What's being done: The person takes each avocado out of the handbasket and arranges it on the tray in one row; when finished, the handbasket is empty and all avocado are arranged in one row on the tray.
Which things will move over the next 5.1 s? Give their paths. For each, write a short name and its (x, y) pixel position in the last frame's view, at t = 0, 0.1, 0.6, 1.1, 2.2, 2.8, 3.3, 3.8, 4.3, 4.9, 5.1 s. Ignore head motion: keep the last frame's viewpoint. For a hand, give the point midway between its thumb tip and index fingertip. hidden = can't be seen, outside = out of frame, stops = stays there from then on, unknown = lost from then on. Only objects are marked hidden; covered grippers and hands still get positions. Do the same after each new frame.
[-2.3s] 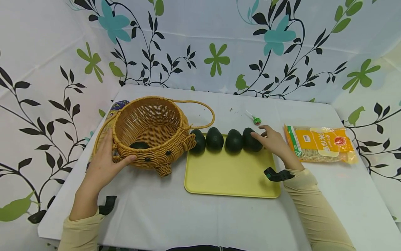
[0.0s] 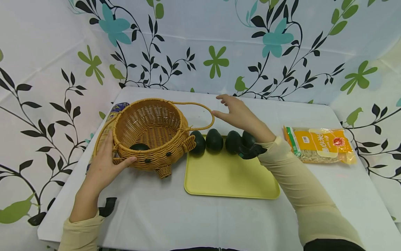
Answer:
right hand: (211, 105) (209, 103) (197, 99) (177, 98) (133, 121) (126, 122) (132, 146) (136, 154) (142, 153) stops

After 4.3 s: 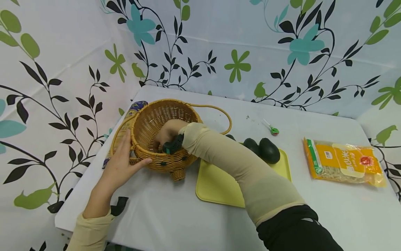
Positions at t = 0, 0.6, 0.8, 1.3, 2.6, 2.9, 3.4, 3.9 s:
dark green avocado: hidden hidden (159, 147) (155, 145) (155, 128) (165, 121) (179, 111) (204, 105)
right hand: (157, 152) (157, 152) (156, 151) (151, 149) (151, 132) (159, 124) (174, 113) (198, 108)

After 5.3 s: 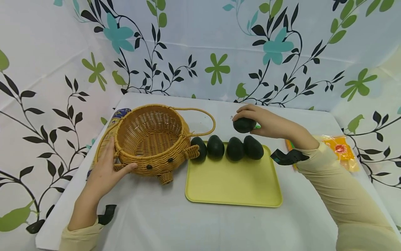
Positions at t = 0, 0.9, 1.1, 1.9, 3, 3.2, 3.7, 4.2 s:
dark green avocado: (244, 124) (270, 140) (273, 146) (269, 150) stops
right hand: (239, 127) (265, 139) (268, 145) (264, 153) (259, 154) stops

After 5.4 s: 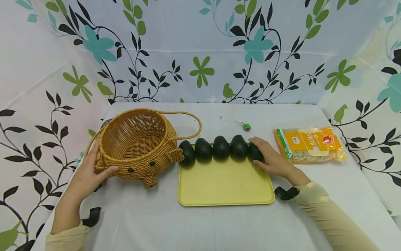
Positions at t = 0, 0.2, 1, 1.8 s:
right hand: (248, 150) (248, 150) (250, 148) (264, 134)

